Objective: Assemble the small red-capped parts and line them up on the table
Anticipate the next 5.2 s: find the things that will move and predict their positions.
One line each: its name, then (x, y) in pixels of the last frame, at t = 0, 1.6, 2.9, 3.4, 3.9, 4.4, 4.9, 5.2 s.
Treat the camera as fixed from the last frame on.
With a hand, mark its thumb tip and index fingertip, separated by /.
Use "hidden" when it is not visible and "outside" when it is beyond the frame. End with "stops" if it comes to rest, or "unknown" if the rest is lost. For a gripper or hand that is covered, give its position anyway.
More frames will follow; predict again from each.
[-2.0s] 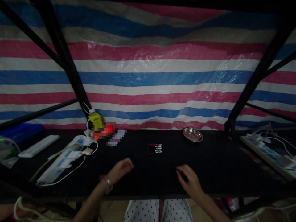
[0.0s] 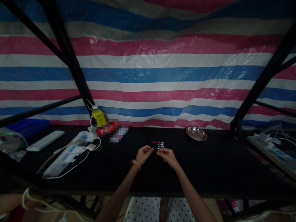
black pen: (158, 147) (158, 147) (158, 147) (158, 147) (158, 146) (159, 147) (155, 157) (156, 158)
left hand: (154, 149)/(152, 151) (154, 153)/(154, 150) (153, 156)/(152, 152) (151, 148)/(150, 146) (151, 147)/(150, 146) (154, 144)/(154, 143) (156, 158)/(156, 157) (156, 160)/(158, 157)
right hand: (157, 153)/(157, 152) (176, 144)/(175, 144) (165, 150)/(165, 148) (164, 151)/(163, 147) (168, 148)/(168, 146) (164, 152)/(164, 151) (173, 152)/(171, 150) (176, 149)/(174, 146)

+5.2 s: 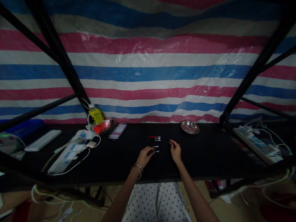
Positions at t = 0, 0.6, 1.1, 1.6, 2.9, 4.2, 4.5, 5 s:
left hand: (154, 153)/(155, 151) (154, 151)/(153, 144) (154, 150)/(153, 143) (155, 150)/(154, 143) (154, 139)/(152, 138) (152, 143)/(154, 141) stops
right hand: (172, 143)/(170, 140) (168, 142)/(167, 137) (162, 141)/(160, 139) (159, 141)/(159, 139) (164, 140)/(163, 138) (163, 139)/(162, 138) (159, 138)/(157, 137) (158, 139)/(158, 138)

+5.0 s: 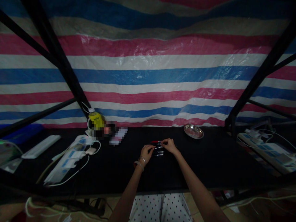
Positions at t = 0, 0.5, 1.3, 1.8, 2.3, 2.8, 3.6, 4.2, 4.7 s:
red pen: (155, 142) (155, 142) (155, 142) (155, 142) (155, 142) (155, 142) (157, 141) (162, 136) (168, 134)
left hand: (153, 148)/(156, 147) (153, 147)/(153, 144) (159, 140)/(158, 137) (155, 146)/(154, 145) (156, 146)/(155, 144) (156, 147)/(157, 145) (155, 146)/(156, 145) (153, 142)/(152, 141) (153, 142)/(153, 142)
right hand: (161, 144)/(161, 143) (163, 140)/(162, 141) (164, 145)/(163, 144) (175, 145)/(174, 141) (172, 148)/(169, 144) (171, 151)/(168, 146) (161, 141)/(160, 139) (165, 140)/(165, 138) (169, 137)/(166, 137)

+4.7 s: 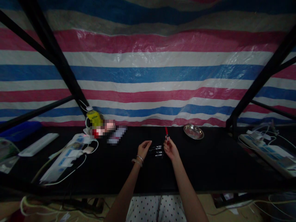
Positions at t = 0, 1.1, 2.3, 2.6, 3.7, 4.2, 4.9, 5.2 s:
red pen: (167, 134) (149, 141) (153, 144) (153, 144) (155, 145) stops
red pen cap: hidden (157, 143) (169, 146) (171, 148) hidden hidden hidden (180, 151)
left hand: (152, 142)/(152, 142) (146, 141)/(146, 141) (150, 145)/(152, 142) (149, 144)/(153, 143) (156, 148)/(157, 143) stops
right hand: (168, 137)/(165, 138) (158, 143)/(157, 142) (169, 145)/(169, 145) (173, 145)/(172, 144) (165, 152)/(171, 145) (166, 152)/(171, 145) (167, 147)/(169, 141) (163, 144)/(161, 140)

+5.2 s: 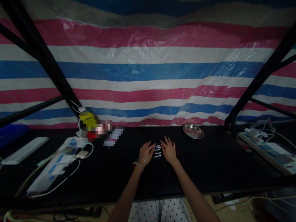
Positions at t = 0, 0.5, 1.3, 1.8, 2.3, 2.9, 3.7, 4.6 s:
red pen cap: (178, 152) (178, 152) (178, 152) (178, 152) (178, 152) hidden hidden (183, 147)
left hand: (154, 148)/(156, 144) (153, 148)/(155, 144) (137, 146)/(143, 144) (125, 163)/(129, 162) (125, 162)/(123, 172) (128, 157)/(128, 167) (171, 162)/(175, 157) (178, 155)/(179, 154)
right hand: (162, 145)/(161, 140) (167, 146)/(164, 143) (183, 160)/(181, 154) (201, 189)/(199, 177) (202, 184)/(199, 175) (178, 151)/(183, 143) (176, 146)/(174, 144) (183, 146)/(183, 144)

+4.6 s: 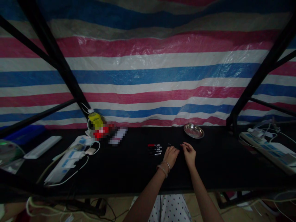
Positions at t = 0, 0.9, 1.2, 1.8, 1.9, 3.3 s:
red pen cap: (182, 145) (181, 149) hidden hidden hidden (184, 151)
left hand: (178, 153)/(180, 153) (180, 156)/(183, 155) (180, 157)/(183, 156) (179, 153)/(179, 154) (179, 153)/(179, 155) (154, 158)/(155, 157)
right hand: (183, 145)/(183, 143) (183, 148)/(183, 147) (183, 148)/(184, 147) (181, 149)/(181, 147) (180, 150)/(180, 147) (163, 158)/(161, 156)

